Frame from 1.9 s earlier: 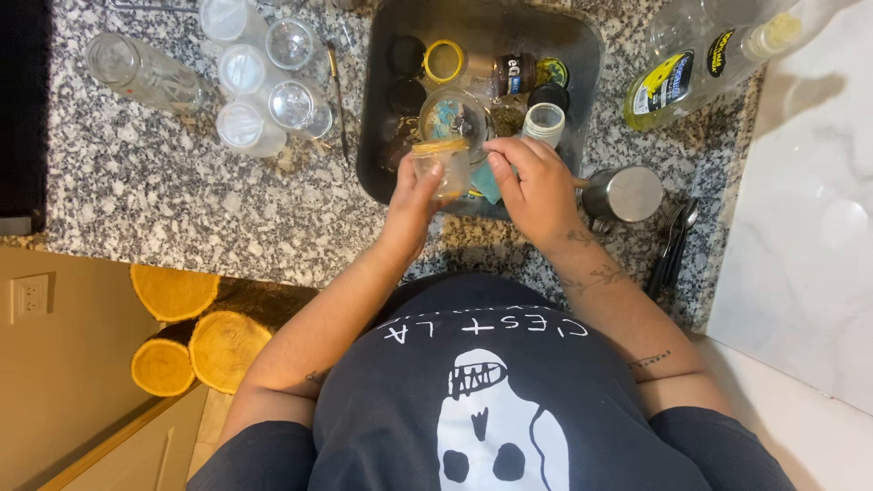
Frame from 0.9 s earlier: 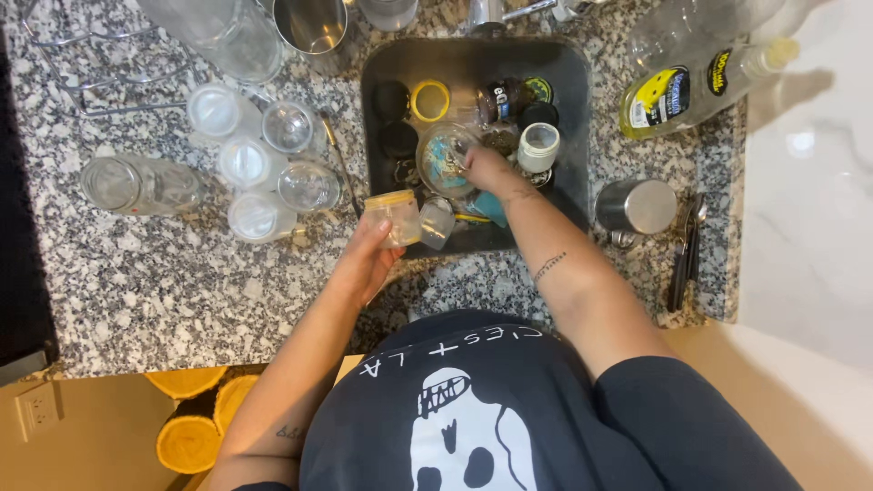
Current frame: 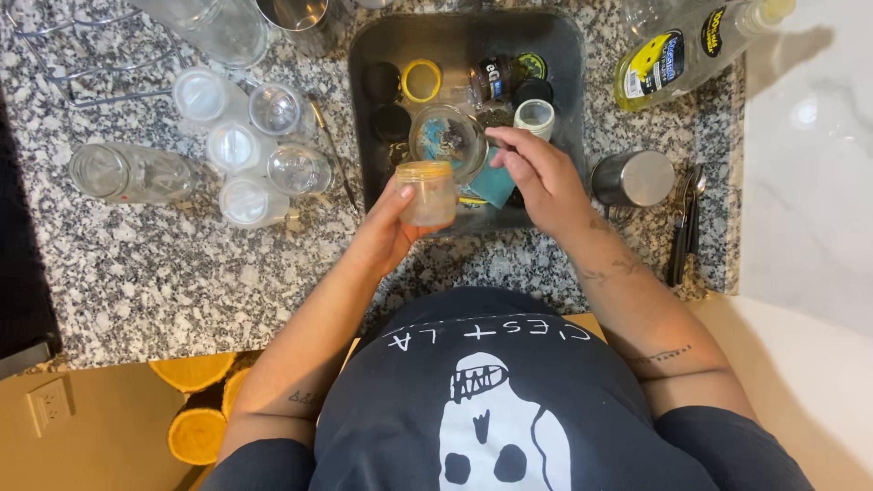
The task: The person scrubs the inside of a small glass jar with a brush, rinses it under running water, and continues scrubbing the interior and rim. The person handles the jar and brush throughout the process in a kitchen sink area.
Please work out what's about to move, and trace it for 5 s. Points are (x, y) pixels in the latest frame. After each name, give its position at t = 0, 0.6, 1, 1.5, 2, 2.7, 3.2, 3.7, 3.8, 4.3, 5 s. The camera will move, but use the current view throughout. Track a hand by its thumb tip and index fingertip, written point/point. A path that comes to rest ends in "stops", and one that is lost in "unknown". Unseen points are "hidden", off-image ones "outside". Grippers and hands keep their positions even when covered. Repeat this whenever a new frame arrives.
wooden-handled metal scraper: (494, 146) (509, 194) (508, 193) (495, 189) (495, 188) (496, 184) (507, 184) (507, 185) (507, 185) (506, 187) (518, 189)
left hand: (410, 186)/(423, 160) (421, 201)/(427, 160) (423, 199)/(423, 161) (427, 191)/(418, 160) (431, 192)/(415, 158) (435, 188)/(413, 155) (453, 186)/(420, 152) (453, 186)/(423, 156) (454, 189)/(427, 159) (454, 192)/(412, 157) (443, 193)/(413, 158)
right hand: (511, 149)/(488, 133) (487, 195)/(476, 171) (483, 195)/(473, 170) (467, 190)/(459, 164) (469, 187)/(463, 168) (468, 182)/(465, 164) (472, 181)/(473, 161) (470, 184)/(470, 164) (471, 185)/(472, 166) (485, 185)/(479, 167) (479, 186)/(479, 166)

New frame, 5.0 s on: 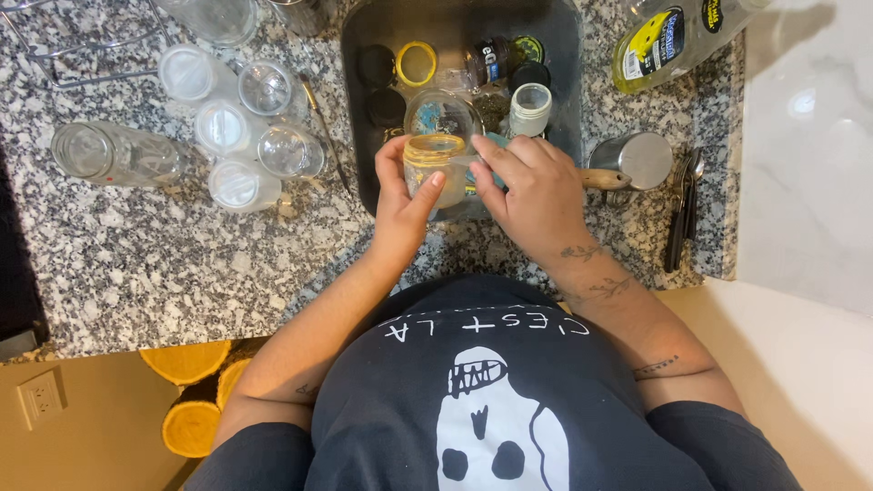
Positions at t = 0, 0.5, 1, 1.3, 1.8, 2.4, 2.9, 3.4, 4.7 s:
small glass jar with yellow rim: (436, 168) (432, 161) (428, 163) (422, 173) (421, 168) (420, 169) (432, 180) (423, 183) (417, 194)
wooden-handled metal scraper: (516, 168) (509, 168) (494, 147) (530, 171) (461, 165) (461, 173) (461, 179) (460, 200) (542, 131)
left hand: (439, 174)/(408, 138) (447, 175)/(403, 134) (400, 158)/(411, 131) (378, 158)/(413, 136) (376, 150)/(409, 123) (385, 139)/(417, 140) (397, 156)/(432, 141) (392, 155)/(449, 148) (397, 166)/(441, 165)
right hand: (475, 164)/(476, 144) (458, 168)/(460, 144) (501, 144)/(500, 140) (465, 175)/(468, 171) (475, 176)/(450, 152) (486, 182)/(451, 155) (470, 191)/(475, 181) (516, 207)/(487, 184) (602, 140)/(615, 115)

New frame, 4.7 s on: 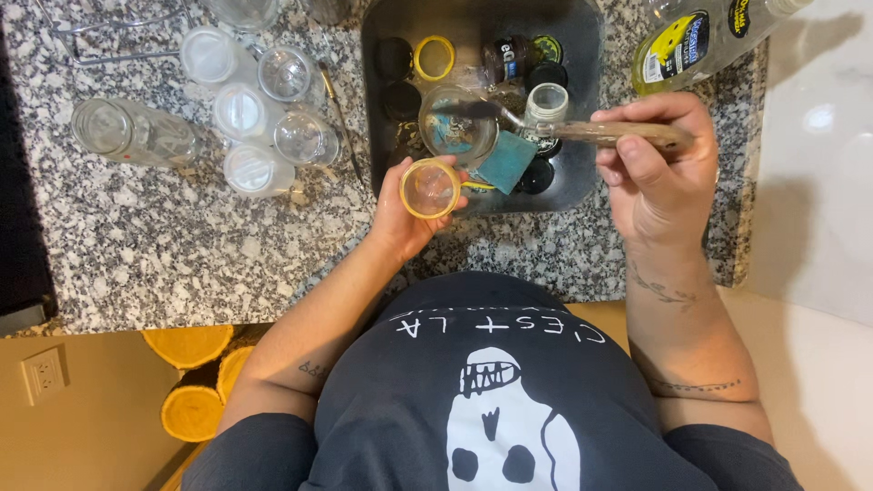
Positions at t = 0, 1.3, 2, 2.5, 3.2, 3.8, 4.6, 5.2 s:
wooden-handled metal scraper: (562, 128) (476, 198) stops
right hand: (623, 139)/(637, 115) (473, 184)/(483, 192) (468, 196)/(480, 199) (471, 200)/(477, 204) (470, 201)/(480, 205) (476, 202)/(482, 206) stops

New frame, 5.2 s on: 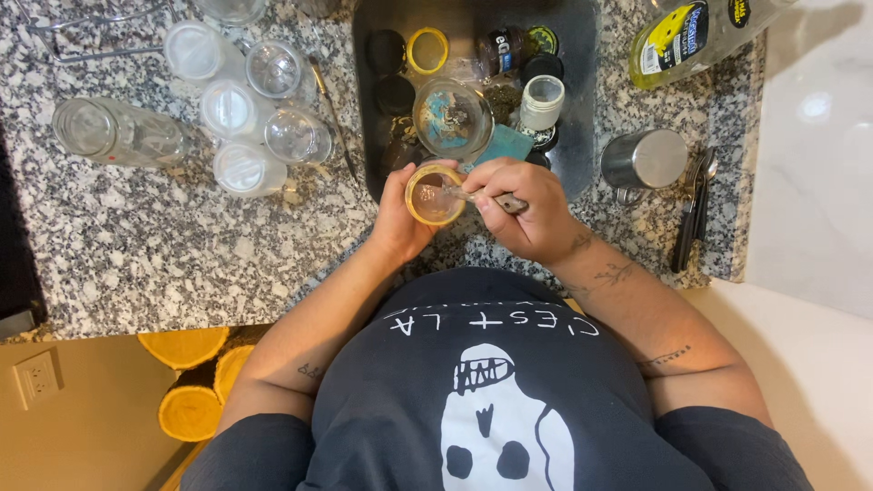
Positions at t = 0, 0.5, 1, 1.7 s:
small glass jar with yellow rim: (435, 194) (439, 186) (431, 166) (414, 162)
wooden-handled metal scraper: (480, 198) (484, 203) (576, 174) (544, 213)
left hand: (412, 165)/(452, 161) (404, 155)/(438, 149) (431, 168)/(410, 131) (377, 144)/(401, 134)
right hand: (478, 192)/(485, 196) (484, 199)/(490, 201) (620, 179)/(623, 177) (570, 234)/(582, 227)

